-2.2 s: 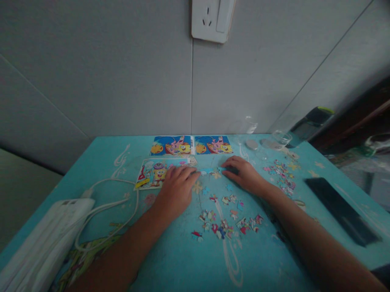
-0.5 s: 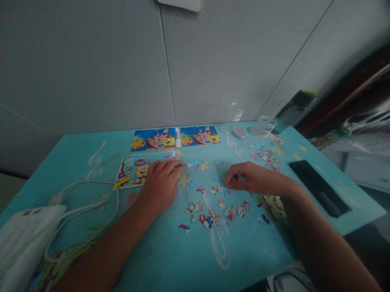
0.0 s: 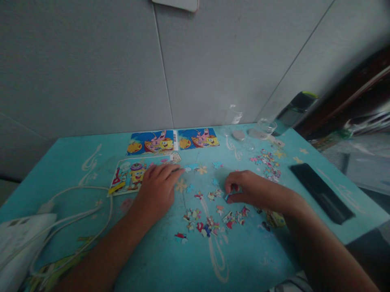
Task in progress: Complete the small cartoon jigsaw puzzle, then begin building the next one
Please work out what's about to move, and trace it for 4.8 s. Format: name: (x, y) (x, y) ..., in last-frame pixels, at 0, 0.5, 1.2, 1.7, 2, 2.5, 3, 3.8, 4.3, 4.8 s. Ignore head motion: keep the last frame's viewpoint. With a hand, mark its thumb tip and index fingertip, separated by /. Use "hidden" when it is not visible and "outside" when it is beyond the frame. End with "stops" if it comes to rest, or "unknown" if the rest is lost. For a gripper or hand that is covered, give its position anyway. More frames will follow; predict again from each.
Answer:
blue and pink puzzle piece: (227, 197) (227, 161) (225, 163) (224, 164) (224, 166) (223, 165) hidden hidden hidden hidden
right hand: (229, 201)/(229, 196) (230, 159)/(227, 159) (225, 161)/(224, 163) (225, 163)/(224, 161) (226, 162)/(222, 161) (227, 165)/(223, 164) (223, 177)/(219, 177) (222, 177)/(219, 178) (222, 178)/(219, 179) (221, 181)/(218, 183)

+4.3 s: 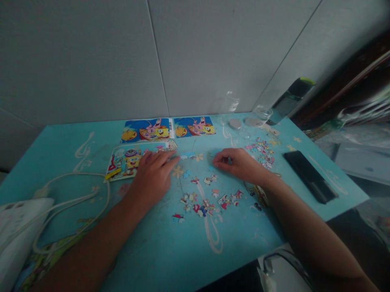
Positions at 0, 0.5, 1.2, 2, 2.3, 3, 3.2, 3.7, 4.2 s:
light blue puzzle piece: (212, 153) (212, 153) (212, 153) (212, 153) (212, 153) (213, 146) (213, 144) (215, 152) (214, 154)
light blue puzzle piece: (211, 169) (211, 169) (211, 169) (211, 169) (212, 169) (207, 152) (209, 152) (209, 153) (210, 155)
left hand: (167, 169)/(181, 159) (171, 168)/(184, 161) (163, 199)/(177, 190) (161, 201)/(176, 193) (163, 197)/(177, 189) (200, 159)/(205, 155) (204, 161)/(208, 156) (207, 163)/(210, 159) (206, 163)/(212, 158)
right hand: (217, 164)/(215, 166) (217, 167)/(214, 169) (219, 162)/(216, 164) (215, 171)/(212, 167) (215, 171)/(214, 168) (212, 152)/(209, 153) (217, 147)/(214, 145) (216, 156)/(212, 152) (216, 156)/(212, 154)

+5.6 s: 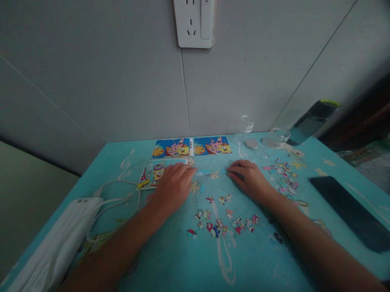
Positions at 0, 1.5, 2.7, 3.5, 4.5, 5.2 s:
left hand: (190, 177)/(197, 171) (198, 184)/(203, 177) stops
right hand: (231, 174)/(226, 171) (225, 171)/(224, 172) (228, 173)/(225, 170) (227, 176)/(223, 171) (238, 176)/(237, 173) (236, 175)/(234, 171)

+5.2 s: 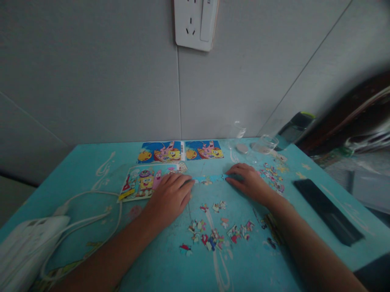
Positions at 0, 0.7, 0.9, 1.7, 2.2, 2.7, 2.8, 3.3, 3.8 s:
left hand: (189, 191)/(195, 184) (189, 192)/(196, 183) (189, 191)/(196, 183) (188, 191)/(196, 183) (188, 193)/(196, 185) (188, 193)/(198, 185) (189, 192)/(197, 185) (173, 235)/(183, 222) (176, 276)/(189, 259)
right hand: (229, 180)/(227, 176) (228, 180)/(223, 179) (229, 181)/(223, 180) (231, 178)/(227, 177) (231, 177)/(228, 176) (235, 173)/(230, 171) stops

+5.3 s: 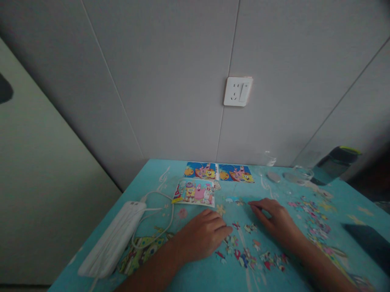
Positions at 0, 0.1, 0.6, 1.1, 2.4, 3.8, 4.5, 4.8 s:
left hand: (225, 238)/(230, 234) (225, 239)/(231, 235) (228, 250)/(220, 244) (225, 266)/(223, 255) (225, 264)/(223, 254) (222, 249)/(226, 246) stops

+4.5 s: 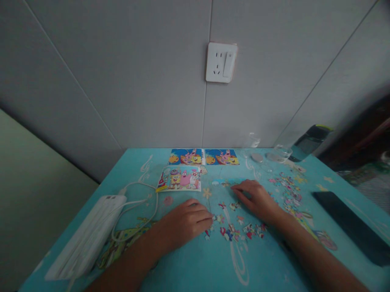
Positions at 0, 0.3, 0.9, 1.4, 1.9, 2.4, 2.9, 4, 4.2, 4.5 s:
red and blue patterned puzzle piece: (222, 205) (222, 205) (222, 205) (222, 205) (222, 205) (221, 205) (221, 206) (212, 210) stops
white patterned puzzle piece: hidden hidden (215, 217) (215, 217) (214, 216) (213, 217) (210, 212) (207, 202) (207, 203) (209, 210)
left hand: (210, 229)/(214, 224) (210, 229)/(213, 224) (209, 228)/(214, 222) (211, 229)/(218, 221) (211, 231)/(215, 226) (210, 230)/(212, 227) (207, 225)/(212, 220) (201, 211)/(209, 208) (201, 211)/(208, 210) (208, 220)/(207, 213)
right hand: (236, 193)/(231, 191) (236, 193)/(230, 191) (235, 194)/(229, 193) (233, 195)/(228, 195) (224, 209)/(221, 203) (224, 208)/(220, 205) (227, 209)/(218, 206) (213, 216)/(211, 214) (214, 217)/(212, 215) (215, 217)/(214, 217)

